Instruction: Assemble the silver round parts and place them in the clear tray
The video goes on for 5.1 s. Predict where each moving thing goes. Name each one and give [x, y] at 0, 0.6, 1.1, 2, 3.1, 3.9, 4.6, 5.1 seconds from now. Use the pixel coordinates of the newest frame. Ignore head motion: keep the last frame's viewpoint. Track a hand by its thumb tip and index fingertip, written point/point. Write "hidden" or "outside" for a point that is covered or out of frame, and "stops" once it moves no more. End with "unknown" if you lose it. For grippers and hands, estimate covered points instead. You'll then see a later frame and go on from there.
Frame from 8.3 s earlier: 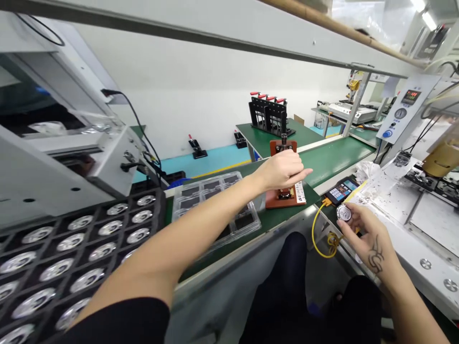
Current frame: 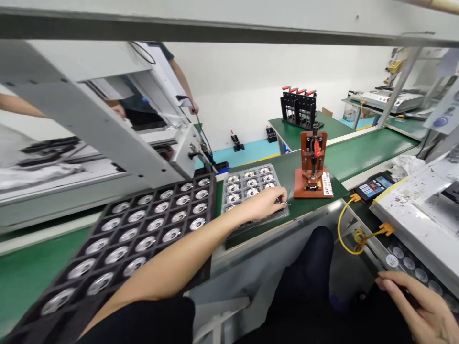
silver round watch case: hidden outside outside outside [400, 263] [390, 254] [410, 265] [407, 264]
silver round watch case: [280, 199] [407, 230] outside outside outside outside hidden hidden
left hand: [286, 206]/[284, 205] [400, 228]/[404, 237] outside outside [387, 270]/[397, 259] [385, 268]/[387, 258] [408, 283]/[402, 261] [406, 282]/[401, 259]

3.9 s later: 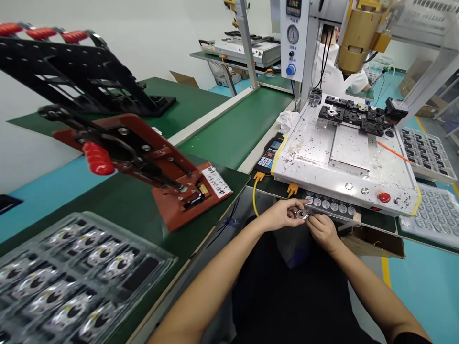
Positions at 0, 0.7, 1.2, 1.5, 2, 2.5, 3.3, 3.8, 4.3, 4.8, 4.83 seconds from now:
silver round watch case: [299, 213] [306, 221] [303, 224] [302, 227] [299, 230] [301, 232] [301, 229] [300, 222] [297, 226] [293, 227] [292, 228]
small silver disc: hidden [326, 222] [325, 226] [323, 229] [314, 230] [306, 233] hidden hidden hidden hidden hidden
left hand: [302, 223]/[302, 213] [312, 232]/[307, 213] [310, 234]/[305, 213] [304, 229]/[308, 216] [302, 231]/[308, 218] [305, 233]/[311, 219] [304, 236]/[309, 220] [302, 228]/[300, 216] [302, 231]/[301, 228] [296, 227]/[297, 228] [296, 227]/[296, 228]
right hand: [307, 224]/[301, 224] [326, 219]/[329, 221] [327, 222]/[330, 227] [326, 225]/[329, 232] [316, 224]/[320, 233] [310, 228]/[315, 236] [308, 229]/[312, 224] [306, 219]/[308, 221] [303, 227]/[303, 224] [299, 234]/[296, 214] [297, 236]/[293, 213]

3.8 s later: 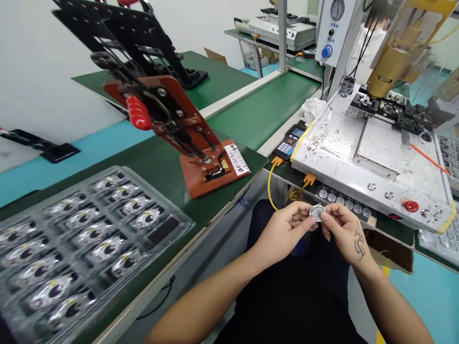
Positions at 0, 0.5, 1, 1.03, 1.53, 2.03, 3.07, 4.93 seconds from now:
silver round watch case: hidden hidden hidden hidden hidden [196, 171] [57, 193] hidden
silver round watch case: [318, 212] [316, 215] [313, 215] [312, 216] [277, 181] [239, 160] [214, 167] hidden
red-handled toggle press lever: [138, 113] [138, 113] [138, 113] [138, 113] [152, 123] [134, 105] stops
left hand: [317, 220]/[316, 207] [317, 222]/[316, 219] [312, 217]/[312, 218] [312, 217]/[311, 218] [184, 118]/[181, 145] outside [108, 195]/[113, 179] outside
right hand: [322, 211]/[322, 213] [318, 218]/[317, 216] [313, 224]/[313, 204] [312, 226]/[311, 203] [278, 193]/[274, 174] [238, 171]/[238, 158] [210, 176]/[201, 166] [261, 226]/[255, 212]

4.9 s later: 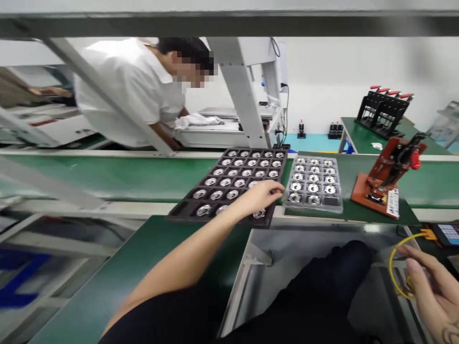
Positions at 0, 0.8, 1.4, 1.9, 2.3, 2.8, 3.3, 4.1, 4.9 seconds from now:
silver round watch case: [313, 200] [441, 240] outside hidden outside outside outside outside hidden
left hand: [279, 194]/[283, 192] [432, 238]/[429, 245] outside outside outside outside outside outside outside
right hand: [407, 267]/[402, 252] [457, 272]/[447, 248] outside unknown

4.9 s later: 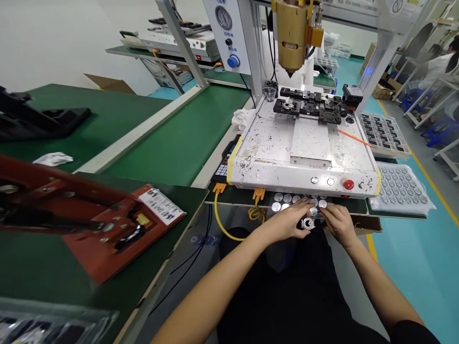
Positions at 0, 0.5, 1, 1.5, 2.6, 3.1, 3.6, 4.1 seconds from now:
silver round watch case: [308, 224] [311, 214] [302, 222] [282, 231] [280, 239] [282, 234] [276, 230] [264, 236]
small silver disc: [323, 204] [324, 208] [325, 214] [306, 225] [287, 237] hidden hidden hidden
left hand: [307, 233]/[312, 223] [313, 221]/[315, 211] [307, 233]/[302, 215] [284, 230]/[290, 216] [283, 238]/[292, 221] [287, 241]/[291, 222] [282, 238]/[277, 212] [272, 237]/[275, 230]
right hand: [324, 216]/[317, 212] [343, 221]/[340, 217] [325, 214]/[327, 215] [308, 220]/[313, 229] [292, 231]/[298, 239] [290, 232]/[300, 238] [283, 228]/[286, 228] [272, 232]/[275, 226]

